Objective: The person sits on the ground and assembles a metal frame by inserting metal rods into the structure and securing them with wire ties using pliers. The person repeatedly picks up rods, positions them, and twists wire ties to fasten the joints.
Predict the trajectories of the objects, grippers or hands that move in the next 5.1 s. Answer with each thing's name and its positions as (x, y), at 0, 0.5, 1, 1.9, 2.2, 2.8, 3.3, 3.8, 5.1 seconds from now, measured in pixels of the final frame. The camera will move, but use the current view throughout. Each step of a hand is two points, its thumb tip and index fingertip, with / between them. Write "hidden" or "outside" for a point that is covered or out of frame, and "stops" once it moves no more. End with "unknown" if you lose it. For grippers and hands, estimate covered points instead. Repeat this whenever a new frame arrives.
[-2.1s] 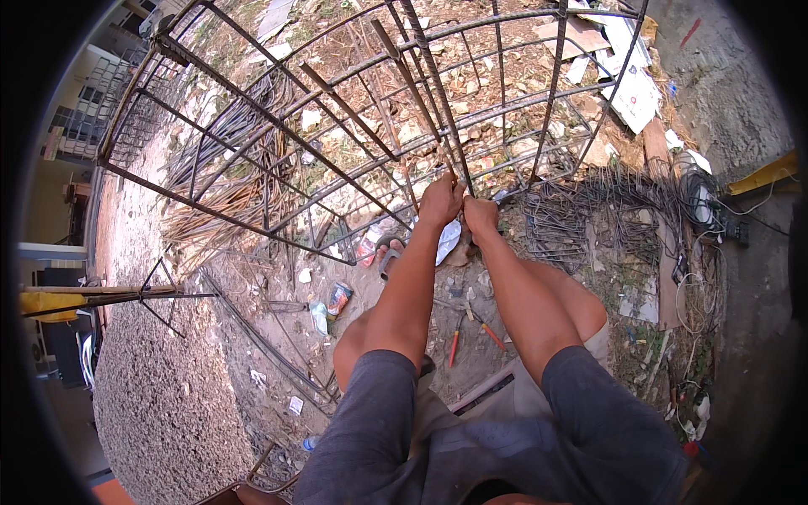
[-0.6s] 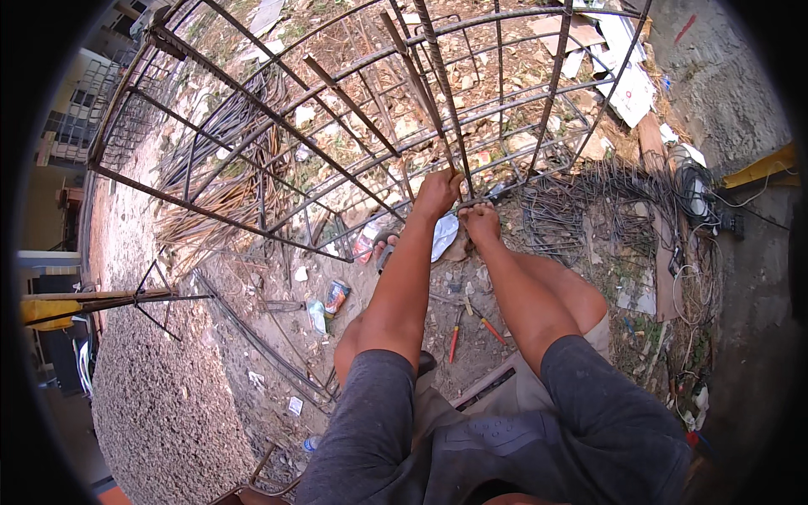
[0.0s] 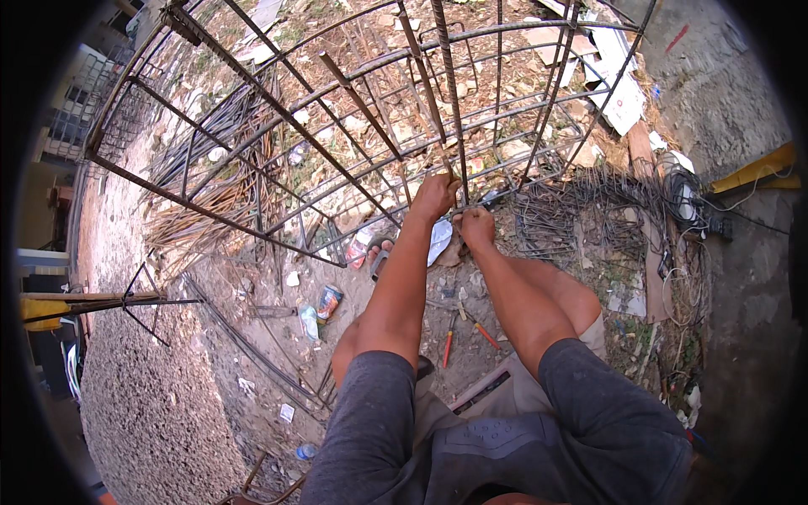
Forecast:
bent rusty metal rod: (443, 136) (453, 134) (460, 136) (436, 144) stops
thin wire tie: (458, 213) (463, 211) (465, 210) (450, 195) (450, 201) (452, 197) (458, 196) hidden (451, 203)
left hand: (458, 182)/(457, 182) (460, 184)/(457, 181) (462, 188)/(459, 182) (443, 178)/(448, 184) (454, 175)/(452, 178) (437, 170)/(438, 170) (455, 188)/(451, 171) (459, 181)/(446, 181) (449, 202)/(445, 197)
right hand: (468, 212)/(463, 217) (470, 210)/(470, 214) (469, 211)/(467, 217) (454, 196)/(454, 198) (462, 202)/(460, 205) (454, 194)/(452, 199) stops

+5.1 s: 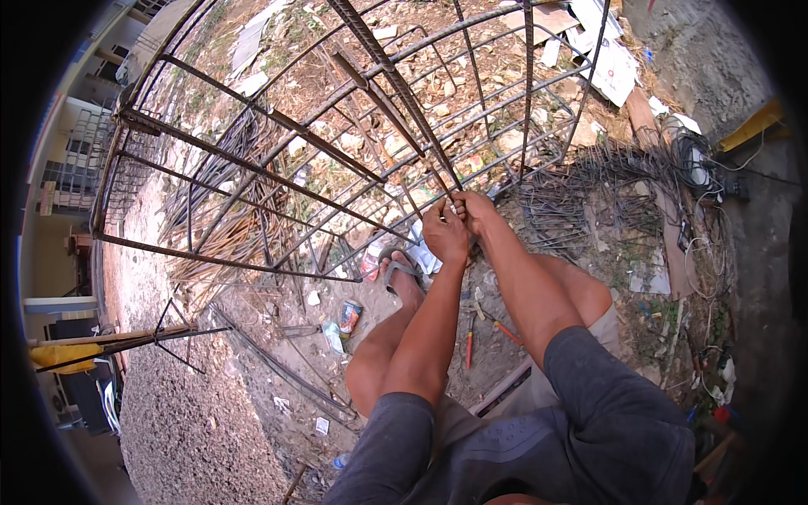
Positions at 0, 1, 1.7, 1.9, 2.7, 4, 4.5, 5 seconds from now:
bent rusty metal rod: (420, 153) (423, 153) (431, 152) (434, 153) (432, 149) (439, 148) (435, 153) (429, 153)
left hand: (447, 206)/(444, 202) (444, 205)/(445, 211) (438, 192)/(434, 183) (436, 188)/(440, 182) (439, 188)/(446, 188) (446, 190)/(455, 194) (445, 191)/(452, 195) (443, 192)/(448, 189)

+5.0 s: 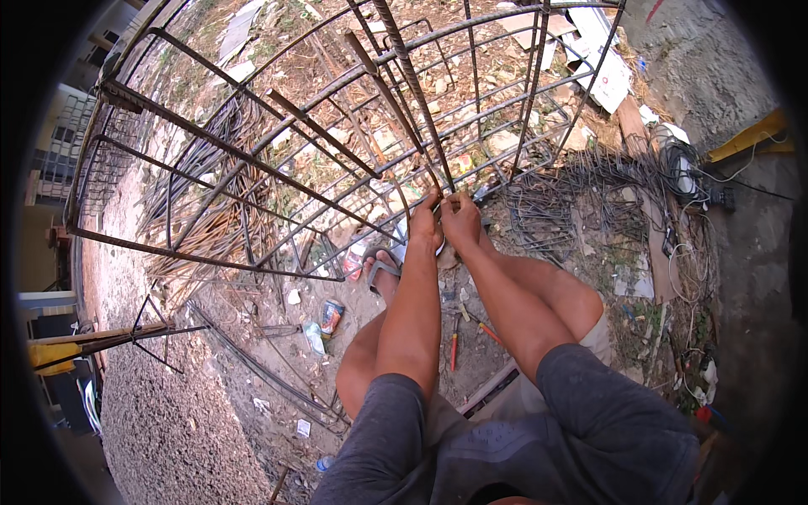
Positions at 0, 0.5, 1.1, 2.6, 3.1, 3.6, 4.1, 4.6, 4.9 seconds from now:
pliers with red and yellow handles: (467, 324) (467, 324) (467, 324) (473, 243) (471, 242) (474, 243) (468, 241) (475, 235) (481, 231)
left hand: (433, 189)/(437, 187) (432, 188)/(437, 187) (434, 192)/(436, 190) (457, 200)/(461, 204) (460, 201)/(466, 207) (460, 195)/(465, 206) (436, 194)/(446, 193) stops
right hand: (446, 198)/(452, 200) (443, 196)/(444, 207) (481, 340)/(492, 327) (469, 245)/(474, 241) (470, 245)/(473, 237) (473, 254)/(486, 237) (462, 255)/(465, 261) (478, 262)/(489, 244) (489, 256)/(501, 237)

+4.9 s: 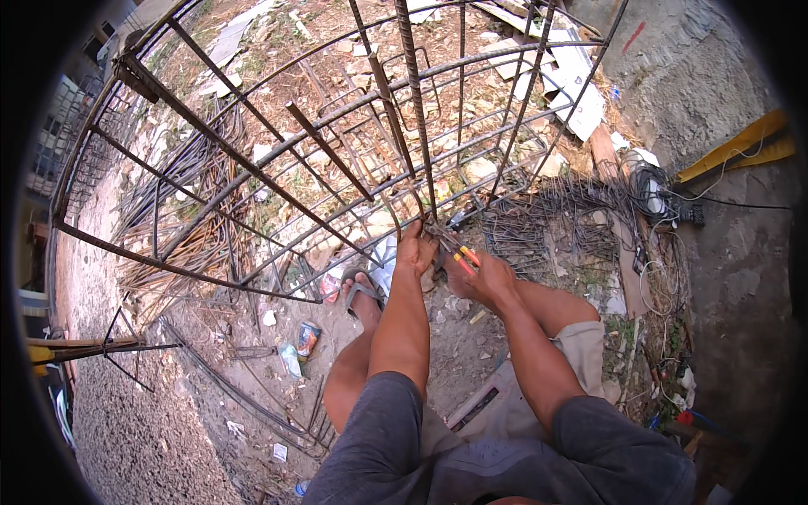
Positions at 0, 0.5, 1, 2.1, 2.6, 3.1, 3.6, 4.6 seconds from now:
pliers with red and yellow handles: (460, 255) (449, 258) (457, 259) (453, 253) (457, 228) (460, 251) (463, 245) (468, 244)
bent rusty metal rod: (412, 174) (409, 175) (420, 177) (414, 176) (424, 168) (431, 175) (426, 174) (423, 176)
right hand: (466, 278)/(477, 261) (451, 281)/(450, 283) (450, 268)/(463, 267) (461, 269)/(470, 256) (464, 240)/(479, 231) (458, 272)/(472, 267) (465, 260)/(471, 267) (480, 265)/(485, 248)

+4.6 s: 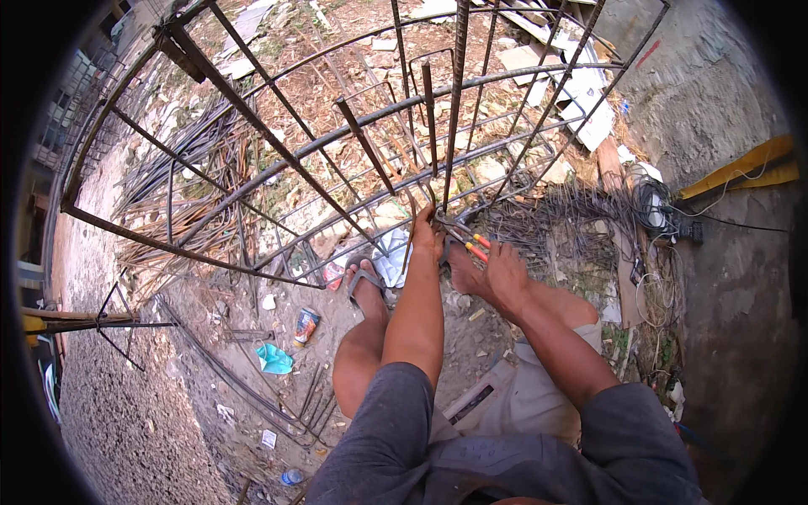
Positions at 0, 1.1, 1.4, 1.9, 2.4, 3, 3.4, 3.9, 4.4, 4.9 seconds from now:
pliers with red and yellow handles: (473, 241) (475, 250) (468, 241) (463, 253) (462, 248) (460, 246) (461, 250) (453, 270) (443, 324) (443, 324)
bent rusty metal rod: (434, 172) (448, 174) (429, 172) (436, 173) (429, 171) (423, 169) (429, 170) (423, 164) (413, 166) (410, 165)
left hand: (427, 206)/(432, 206) (437, 205)/(444, 209) (424, 206)/(430, 209) (433, 203)/(439, 209) (429, 204)/(436, 209) (419, 203)/(428, 205) (421, 204)/(435, 209) (433, 220)/(413, 218) (434, 218)/(422, 199) (432, 209)/(427, 203)
right hand: (484, 262)/(490, 245) (472, 275)/(472, 273) (479, 260)/(486, 244) (465, 262)/(461, 276) (466, 266)/(468, 272) (462, 267)/(471, 266) (467, 276)/(478, 262) (449, 276)/(454, 288) (460, 190)/(461, 181) (447, 150)/(449, 145)

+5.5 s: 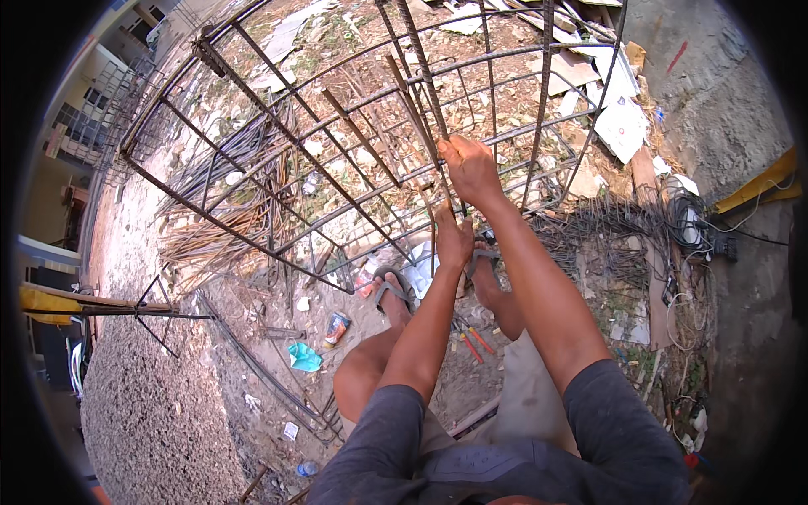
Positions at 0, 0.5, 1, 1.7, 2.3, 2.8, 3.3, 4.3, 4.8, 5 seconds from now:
bent rusty metal rod: (438, 164) (438, 156) (439, 156) (440, 157) (432, 147) (436, 143) (435, 145) (430, 140) (436, 158) (436, 158)
bent rusty metal rod: (398, 184) (398, 184) (398, 184) (398, 184) (394, 168) (398, 166) (395, 164) (392, 160) stops
left hand: (466, 219)/(448, 204) (436, 166)/(437, 159) (443, 166)/(448, 164) (441, 167)/(433, 159) (400, 149)/(415, 148) (403, 147)/(410, 146) (410, 149)/(413, 147) (430, 215)/(428, 208) (429, 214)/(427, 208) (426, 213)/(425, 201)
right hand: (444, 145)/(447, 148) (448, 141)/(450, 134) (448, 144)/(446, 142) (442, 143)/(451, 125) (434, 151)/(445, 126) (439, 148)/(445, 125) (437, 150)/(447, 123) (431, 148)/(443, 119) (441, 178)/(447, 171) (423, 194)/(428, 195)

